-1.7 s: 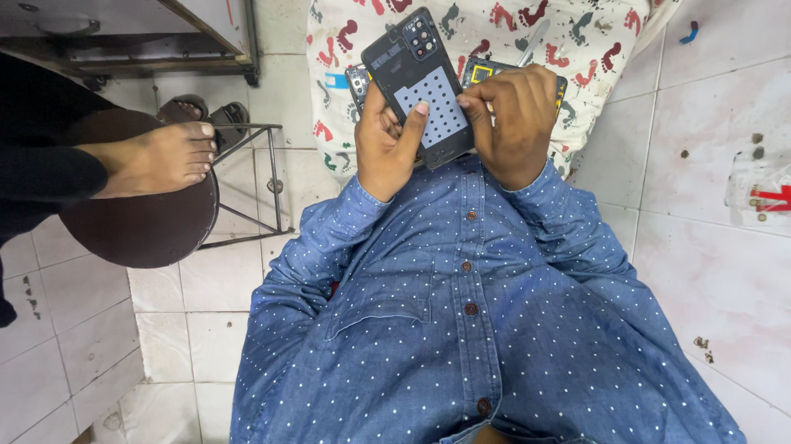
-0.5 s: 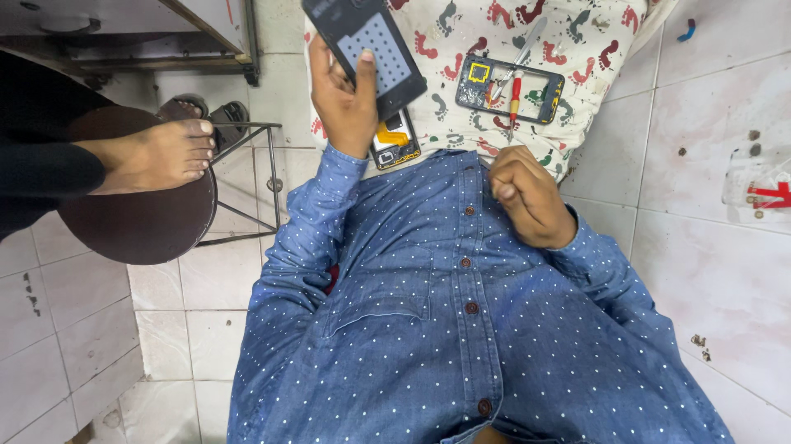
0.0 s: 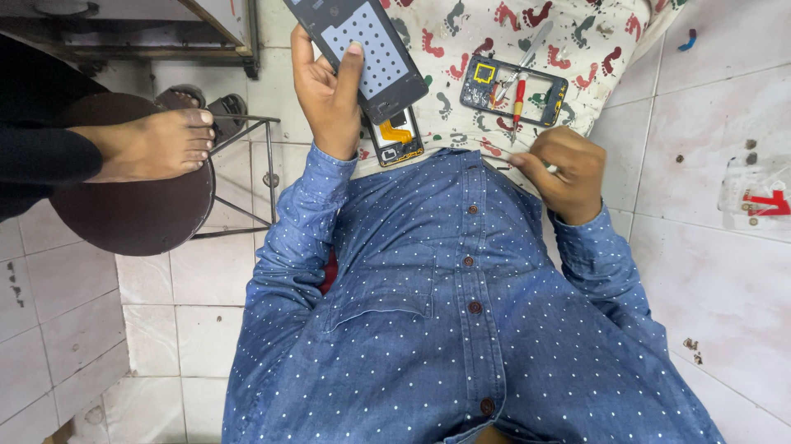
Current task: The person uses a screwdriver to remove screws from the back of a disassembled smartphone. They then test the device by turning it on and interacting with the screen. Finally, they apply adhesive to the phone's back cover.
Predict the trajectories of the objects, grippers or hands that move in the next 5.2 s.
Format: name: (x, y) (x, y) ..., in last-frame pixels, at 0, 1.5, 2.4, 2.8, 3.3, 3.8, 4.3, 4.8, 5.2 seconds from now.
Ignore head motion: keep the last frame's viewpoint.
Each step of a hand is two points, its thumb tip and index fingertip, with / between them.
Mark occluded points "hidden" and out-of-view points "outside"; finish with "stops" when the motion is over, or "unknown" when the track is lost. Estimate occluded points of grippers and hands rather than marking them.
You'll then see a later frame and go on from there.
black phone back cover with dotted grey patch: (357, 44) (465, 106) (485, 97) (454, 106) (450, 93) (422, 74) (393, 91) (427, 118) (423, 112)
left hand: (356, 47)/(323, 11) (455, 132)/(444, 101) (451, 134)/(462, 97) (454, 116)/(447, 73) (451, 87)/(444, 53) (421, 66)/(406, 43) (398, 75)/(392, 53) (435, 116)/(422, 79) (424, 101)/(410, 74)
right hand: (515, 157)/(536, 147) (499, 70)/(512, 61) (515, 74)/(523, 73) (485, 81)/(497, 76) (494, 85)/(494, 90) (510, 128)/(508, 133) (540, 116)/(528, 139) (462, 95)/(468, 81) (463, 101)/(469, 97)

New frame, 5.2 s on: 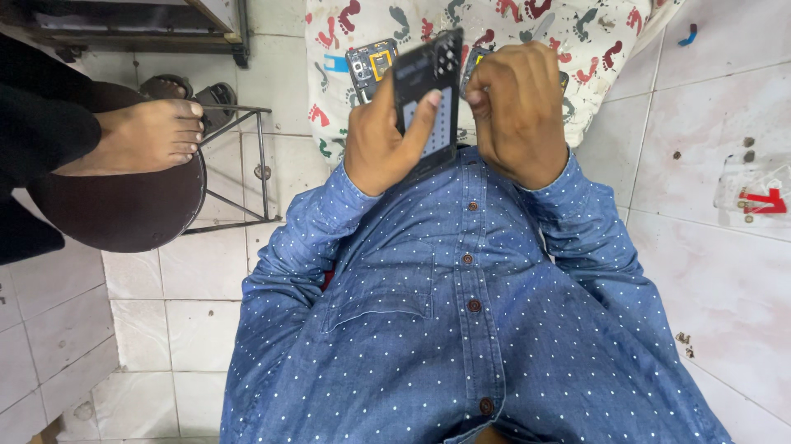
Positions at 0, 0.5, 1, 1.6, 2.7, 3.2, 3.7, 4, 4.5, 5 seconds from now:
black phone back cover with dotted grey patch: (428, 104) (409, 96) (403, 89) (437, 107) (439, 113) (443, 130) (437, 139) (468, 122) (448, 148) (450, 151)
left hand: (428, 91)/(415, 62) (417, 84)/(410, 60) (414, 79)/(405, 55) (440, 111)/(433, 70) (444, 103)/(437, 70) (449, 128)/(451, 81) (449, 146)/(448, 80) (440, 152)/(456, 114) (434, 144)/(439, 121) (433, 140)/(438, 119)
right hand: (470, 92)/(476, 89) (467, 105)/(488, 100) (493, 89)/(497, 101) (482, 64)/(490, 62) (471, 133)/(483, 143) (461, 102)/(475, 52) (442, 112)/(449, 95) (493, 75)/(500, 52) (459, 125)/(463, 110) (468, 139)/(481, 133)

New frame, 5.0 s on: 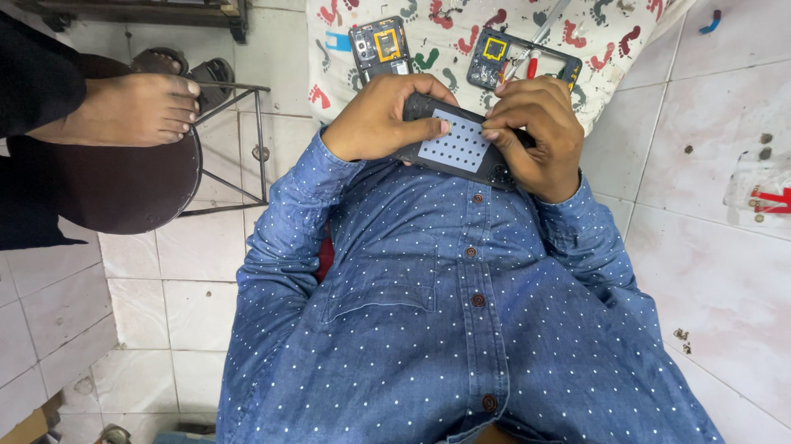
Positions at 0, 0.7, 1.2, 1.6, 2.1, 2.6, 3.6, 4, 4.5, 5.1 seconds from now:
black phone back cover with dotted grey patch: (460, 142) (468, 150) (458, 144) (421, 108) (443, 134) (443, 142) (451, 138) (456, 141) (454, 137) (473, 86)
left hand: (443, 129)/(449, 107) (447, 133)/(451, 113) (430, 117)/(436, 96) (394, 96)/(399, 71) (416, 123)/(421, 101) (430, 132)/(432, 113) (424, 120)/(428, 104) (425, 118)/(430, 107) (413, 90)/(424, 93) (394, 59)/(477, 91)
right hand: (480, 130)/(494, 123) (544, 140)/(547, 137) (641, 165)/(639, 161) (649, 137)/(642, 147) (526, 135)/(554, 99) (454, 120)/(462, 112) (529, 117)/(530, 112) (548, 106)/(558, 95) (522, 125)/(516, 107) (535, 62)/(550, 12)

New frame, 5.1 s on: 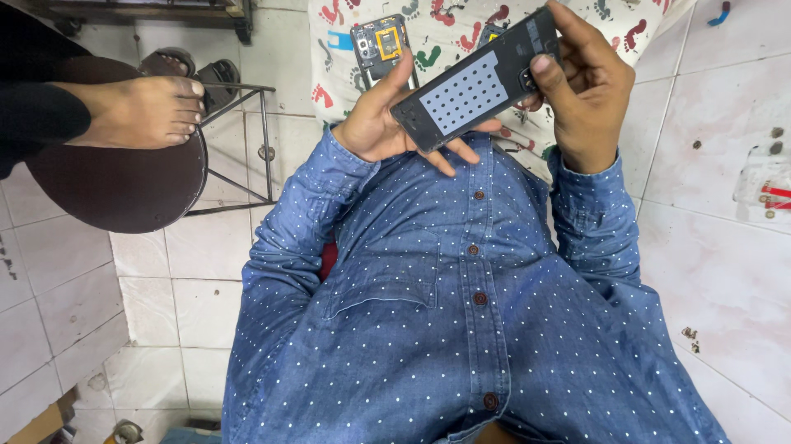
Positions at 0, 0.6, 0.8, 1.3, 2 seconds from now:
black phone back cover with dotted grey patch: (477, 81) (435, 46) (438, 47) (391, 48) (416, 94)
left hand: (397, 55)/(481, 86) (365, 69)/(438, 10) (381, 96)/outside (399, 114)/outside (402, 141)/outside
right hand: (540, 56)/(555, 5) (500, 113)/(499, 109) (482, 120)/(473, 117) (506, 60)/(480, 73) outside

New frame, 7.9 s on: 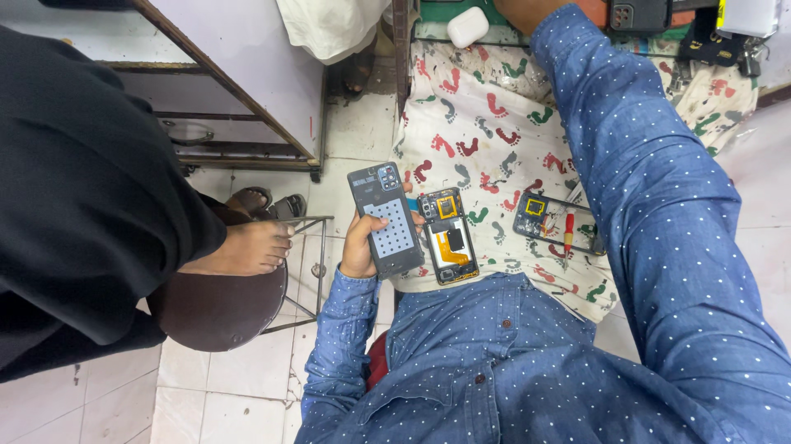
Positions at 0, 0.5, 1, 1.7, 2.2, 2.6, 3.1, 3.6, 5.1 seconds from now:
black phone back cover with dotted grey patch: (386, 220) (386, 220) (414, 228) (481, 267) (473, 280) (469, 282) (465, 282) (458, 282) (475, 262)
yellow glue tube with blue nozzle: hidden hidden (543, 43) (486, 248) (482, 252) (477, 250) (477, 252) (477, 255) (528, 258)
left hand: (381, 222)/(401, 184) (382, 220)/(405, 185) (419, 219)/(389, 169) (500, 261)/(491, 250) (495, 260)/(490, 270) (489, 260)/(488, 269) (490, 264)/(482, 268) (493, 265)/(469, 271) (502, 285)/(494, 252)

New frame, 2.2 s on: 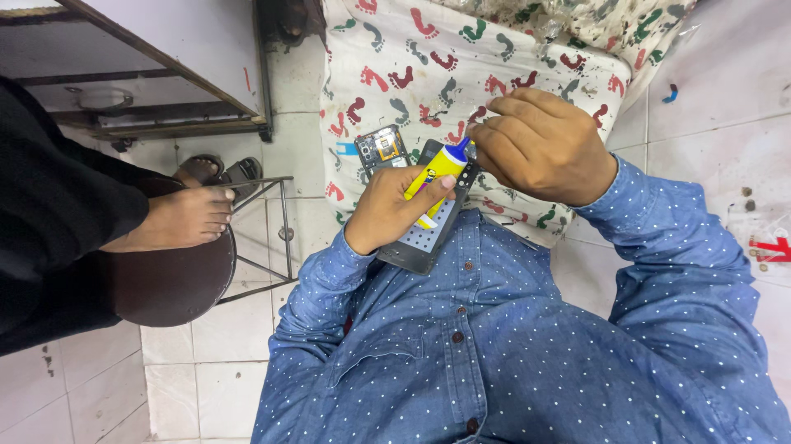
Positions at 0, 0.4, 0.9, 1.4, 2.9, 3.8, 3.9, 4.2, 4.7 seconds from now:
black phone back cover with dotted grey patch: (428, 210) (424, 211) (420, 212) (412, 214) (427, 188) (419, 184) (419, 187) (410, 182) (407, 183)
yellow glue tube with blue nozzle: (435, 178) (430, 176) (430, 178) (429, 181) (483, 176) (513, 190) (506, 192) (490, 206) (483, 211)
left hand: (449, 183)/(446, 198) (443, 184)/(443, 197) (445, 188)/(437, 197) (447, 190)/(424, 201) (459, 210)/(447, 175) (443, 201)/(435, 180) (439, 200)/(436, 184) (428, 196)/(422, 187) (425, 199)/(416, 190)
right hand: (473, 144)/(479, 127) (502, 121)/(505, 113) (471, 146)/(479, 136) (477, 151)/(483, 145) (518, 166)/(512, 132) (534, 202)/(544, 178) (520, 204)/(536, 185) (493, 221)/(517, 201) (488, 227)/(512, 206)

